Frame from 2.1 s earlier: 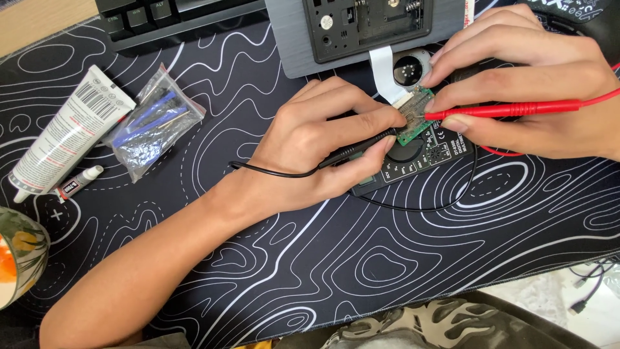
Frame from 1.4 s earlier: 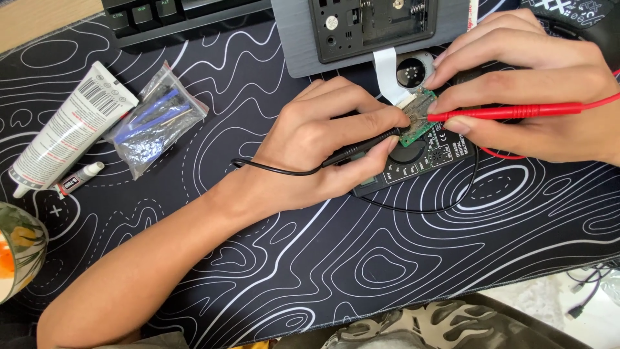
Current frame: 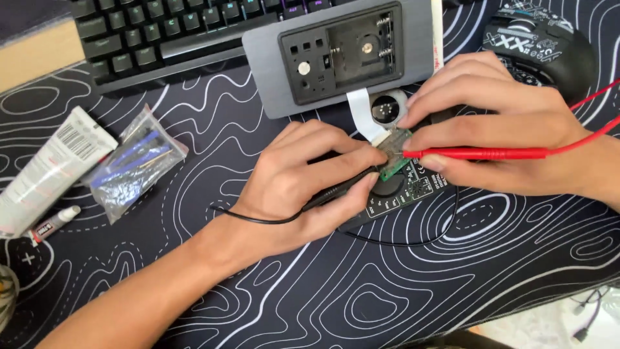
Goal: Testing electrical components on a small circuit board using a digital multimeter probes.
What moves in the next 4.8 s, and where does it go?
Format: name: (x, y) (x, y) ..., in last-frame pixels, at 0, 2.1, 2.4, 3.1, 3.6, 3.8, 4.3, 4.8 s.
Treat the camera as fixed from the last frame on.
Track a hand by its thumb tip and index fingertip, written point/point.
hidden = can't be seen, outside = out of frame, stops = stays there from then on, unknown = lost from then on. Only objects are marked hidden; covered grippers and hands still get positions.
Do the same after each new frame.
red multimeter probe: (475, 153) hidden (557, 108) (482, 166) stops
black multimeter probe: (338, 190) (351, 194) (353, 195) (348, 194) stops
small green circuit board: (394, 153) (414, 156) (418, 156) (404, 157) stops
left hand: (375, 177)/(384, 160) (386, 178)/(397, 166) (391, 178)/(399, 166) (383, 179)/(395, 165) (380, 180)/(392, 164) (381, 179)/(393, 165) (379, 179)/(391, 165) (383, 177)/(393, 160)

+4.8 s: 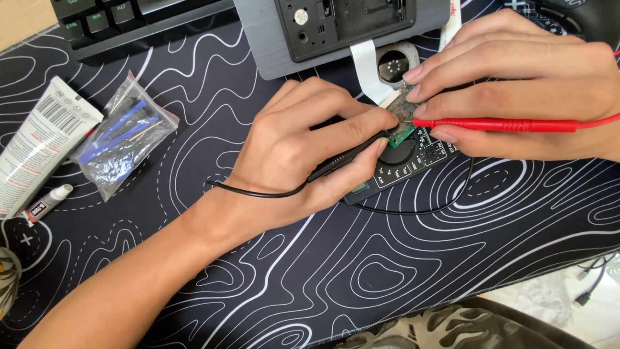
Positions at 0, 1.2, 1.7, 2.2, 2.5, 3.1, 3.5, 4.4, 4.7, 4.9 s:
red multimeter probe: (494, 124) (494, 125) (497, 123) (495, 122) (498, 123) (495, 116) (494, 119) (502, 118) (503, 112) (501, 109)
right hand: (426, 138)/(415, 123) (432, 143)/(416, 123) (437, 144)/(415, 122) (433, 139)/(415, 122) (438, 141)/(415, 121) (435, 128)/(420, 116) (431, 129)/(418, 118) (439, 129)/(422, 115) (439, 127)/(427, 112) (441, 124)/(424, 107)

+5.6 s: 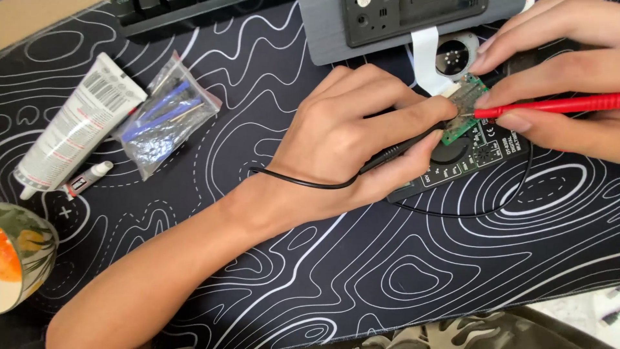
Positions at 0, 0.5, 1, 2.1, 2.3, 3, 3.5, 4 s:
red multimeter probe: (550, 107) (561, 110) (579, 113) (569, 123) (567, 124) (576, 107) (578, 101) (582, 114)
black multimeter probe: (395, 151) (408, 149) (401, 148) (398, 154) (398, 152) (392, 148) (396, 165) (399, 169)
small green circuit board: (464, 108) (471, 109) (470, 110) (456, 123) (463, 117) (468, 94) (473, 113) (474, 113)
left hand: (434, 132)/(455, 115) (446, 131)/(466, 109) (446, 132)/(461, 113) (433, 129)/(447, 117) (434, 132)/(448, 114) (442, 116)/(459, 94) (450, 137)/(455, 118) (462, 143)/(462, 118)

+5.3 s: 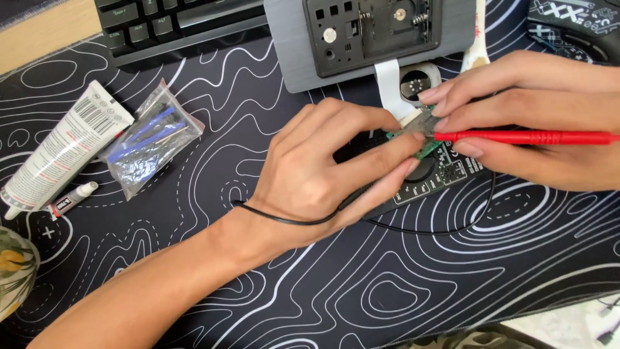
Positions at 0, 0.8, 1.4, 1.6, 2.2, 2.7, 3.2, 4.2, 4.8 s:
black multimeter probe: (360, 191) (360, 180) (363, 177) stops
right hand: (462, 149)/(435, 131) (466, 137)/(443, 123) (456, 138)/(436, 123) (455, 136)/(436, 121) (458, 140)/(440, 124) (464, 138)/(442, 122) stops

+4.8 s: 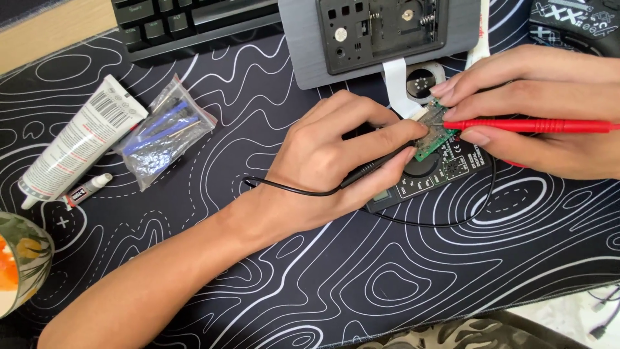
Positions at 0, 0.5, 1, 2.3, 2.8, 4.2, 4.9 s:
black multimeter probe: (372, 166) (370, 166) (370, 168) (371, 168) (371, 168) (367, 172) (365, 177)
left hand: (407, 149)/(422, 128) (406, 147)/(423, 129) (406, 149)/(423, 131) (409, 150)/(427, 132) (407, 148)/(424, 133) (409, 148)/(417, 140) (404, 148)/(422, 134)
right hand: (465, 134)/(444, 117) (466, 132)/(442, 115) (465, 134)/(442, 116) (467, 134)/(443, 118) (463, 139)/(444, 125) (467, 124)/(455, 113) (464, 123)/(456, 109)

